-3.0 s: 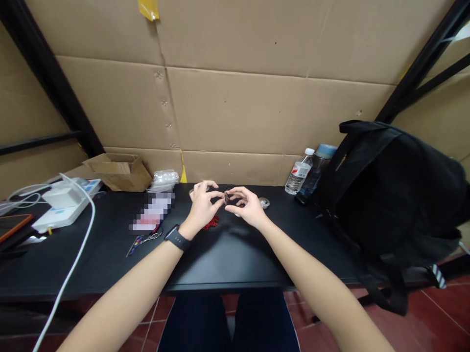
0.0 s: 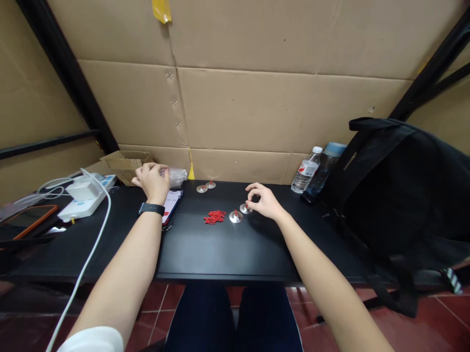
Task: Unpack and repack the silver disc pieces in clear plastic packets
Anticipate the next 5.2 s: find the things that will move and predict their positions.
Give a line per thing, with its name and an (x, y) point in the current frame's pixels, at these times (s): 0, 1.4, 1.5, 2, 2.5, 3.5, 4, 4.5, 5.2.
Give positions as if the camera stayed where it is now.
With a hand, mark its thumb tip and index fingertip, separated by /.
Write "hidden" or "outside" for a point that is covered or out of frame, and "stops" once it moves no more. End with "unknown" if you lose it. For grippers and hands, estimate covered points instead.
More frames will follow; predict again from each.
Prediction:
silver disc with red pin: (236, 217) (236, 217) (236, 217) (235, 195) (236, 196) (252, 194) (251, 207) (244, 208) hidden
silver disc: (245, 208) (244, 212) (245, 211) (244, 190) (238, 195) (255, 194) (252, 207) (246, 208) hidden
clear plastic packet: (166, 173) (232, 192) (232, 192) hidden hidden (236, 200) (237, 202) (237, 202) (238, 206)
left hand: (169, 170)/(169, 170) (236, 213)/(237, 216) (236, 212)/(236, 215) (231, 194)/(232, 195) (234, 193)/(234, 195) (234, 211)/(239, 212) (235, 218)/(241, 217) (235, 219)/(241, 219) (232, 220)/(239, 220)
right hand: (248, 202)/(250, 204) (251, 211)/(246, 211) (251, 210)/(246, 211) (246, 190)/(247, 192) (240, 195)/(238, 185) (249, 201)/(247, 188) (249, 216)/(250, 213) (247, 213)/(243, 210) (240, 205)/(243, 198)

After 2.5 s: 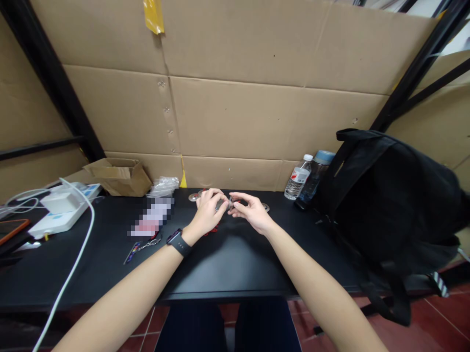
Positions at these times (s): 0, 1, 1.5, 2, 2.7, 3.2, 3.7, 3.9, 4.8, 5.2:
silver disc with red pin: (230, 205) (246, 202) (245, 216) (238, 217) hidden hidden hidden hidden hidden hidden
silver disc: (232, 204) (249, 202) (247, 216) (240, 217) hidden hidden hidden hidden hidden hidden
left hand: (228, 202)/(227, 204) (228, 221)/(233, 221) (229, 228)/(235, 226) (229, 229)/(235, 228) (226, 230)/(233, 230) (215, 213)/(228, 209) (221, 212)/(224, 207) (224, 211)/(223, 212) (223, 213)/(222, 205) (224, 216)/(229, 214)
right hand: (234, 205)/(232, 194) (243, 210)/(241, 196) (244, 225)/(244, 222) (242, 222)/(237, 219) (234, 214)/(237, 206) (241, 212)/(237, 206) (235, 209)/(235, 211) (238, 211)/(239, 212) (242, 211)/(240, 197) (241, 219)/(236, 216)

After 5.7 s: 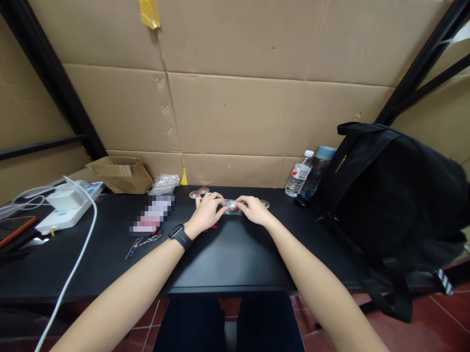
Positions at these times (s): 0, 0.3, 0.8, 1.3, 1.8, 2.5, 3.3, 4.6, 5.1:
silver disc with red pin: (194, 195) (194, 195) (194, 195) (194, 195) (195, 194) (197, 194) hidden (231, 210) (231, 210)
silver disc with red pin: (203, 191) (203, 191) (203, 191) (203, 191) (203, 191) (203, 191) (221, 197) (245, 210) (245, 211)
clear plastic packet: (232, 206) (230, 197) (246, 189) (254, 191) (242, 190) stops
left hand: (226, 208)/(225, 208) (222, 198)/(223, 200) (223, 202)/(223, 205) (218, 210)/(221, 211) (206, 202)/(209, 200) (199, 197)/(200, 197) (217, 205)/(225, 198) (179, 183)/(179, 175) (170, 184)/(171, 184)
right hand: (237, 204)/(234, 206) (234, 205)/(234, 199) (250, 194)/(251, 194) (259, 196)/(258, 195) (250, 189)/(254, 186) (262, 212)/(257, 200) (261, 213)/(257, 202) (245, 213)/(239, 208) (247, 218)/(241, 212)

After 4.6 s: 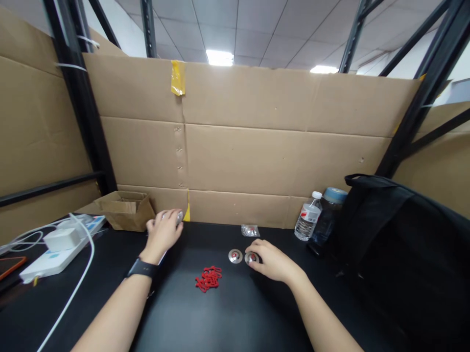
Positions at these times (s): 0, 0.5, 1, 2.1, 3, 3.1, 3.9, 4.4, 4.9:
silver disc with red pin: (235, 256) (235, 256) (235, 256) (235, 256) (236, 259) (234, 260) (233, 256) (230, 250) (230, 243)
silver disc with red pin: (251, 258) (251, 258) (251, 260) (252, 262) (250, 264) (251, 264) (249, 265) (242, 251) (234, 244)
clear plastic packet: hidden (174, 217) (174, 217) (216, 222) (204, 232) stops
left hand: (182, 222)/(184, 212) (172, 222)/(174, 221) (175, 220)/(176, 219) (217, 234)/(221, 236) (235, 256)/(235, 261) (235, 256)/(232, 261) (230, 251)/(230, 254) (228, 247)/(227, 251) (228, 241)/(229, 244)
right hand: (252, 264)/(245, 255) (254, 271)/(247, 261) (254, 274)/(248, 263) (254, 274)/(247, 264) (256, 261)/(252, 262) (257, 262)/(252, 262) (256, 261)/(252, 261) (248, 250)/(246, 254) (236, 245)/(236, 248)

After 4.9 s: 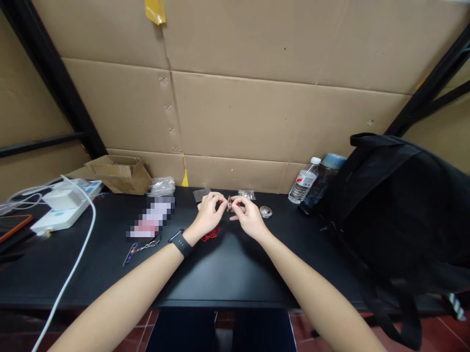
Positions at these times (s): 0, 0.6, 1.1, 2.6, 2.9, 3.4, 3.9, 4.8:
silver disc with red pin: (228, 204) (230, 211) (235, 206) (246, 215) (241, 216) (234, 213) hidden hidden
silver disc with red pin: (231, 204) (232, 211) (237, 206) (248, 215) (244, 216) (236, 213) hidden hidden
clear plastic packet: (201, 195) (201, 195) (203, 194) (229, 210) (229, 210) (230, 212) (231, 212) (230, 208)
left hand: (226, 202)/(227, 205) (228, 207)/(227, 209) (216, 198)/(217, 203) (229, 227)/(238, 223) (227, 230)/(236, 225) (226, 233)/(237, 228) (224, 223)/(231, 226) (222, 212)/(220, 207)
right hand: (232, 205)/(233, 208) (230, 208)/(229, 199) (232, 209)/(233, 198) (244, 225)/(242, 217) (241, 225)/(241, 218) (236, 218)/(240, 210) (234, 213)/(234, 205) (239, 211)/(237, 198)

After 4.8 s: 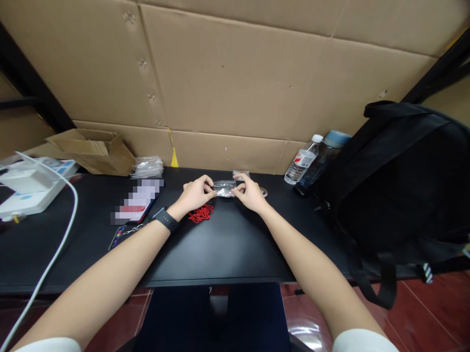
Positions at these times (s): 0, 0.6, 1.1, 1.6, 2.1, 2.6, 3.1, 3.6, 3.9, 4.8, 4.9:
clear plastic packet: (224, 189) (222, 193) (220, 193) (219, 181) (223, 173) stops
clear plastic packet: hidden hidden hidden hidden hidden (143, 167) (216, 175) (226, 188) stops
silver disc: (263, 192) (263, 192) (263, 192) (263, 192) (262, 192) (261, 192) (260, 190) (259, 194) (263, 198) (240, 186) (232, 184)
small red pin: hidden hidden hidden hidden hidden hidden hidden hidden (201, 205) (221, 189) (221, 191)
left hand: (215, 193)/(213, 187) (220, 200)/(224, 191) (216, 191)/(212, 192) (208, 194)/(211, 185) (207, 189)/(211, 186) (143, 166)/(142, 167) (214, 184)/(216, 186) (207, 196)/(206, 199) (202, 205)/(200, 207) (218, 187)/(220, 190) (221, 189)/(222, 191)
right hand: (234, 191)/(232, 179) (231, 197)/(224, 191) (228, 193)/(224, 188) (223, 185)/(220, 186) (238, 188)/(234, 180) (257, 195)/(256, 185) (259, 196)/(256, 185) (260, 200)/(254, 188) (263, 206)/(257, 192) (240, 195)/(239, 179) (230, 198)/(230, 179)

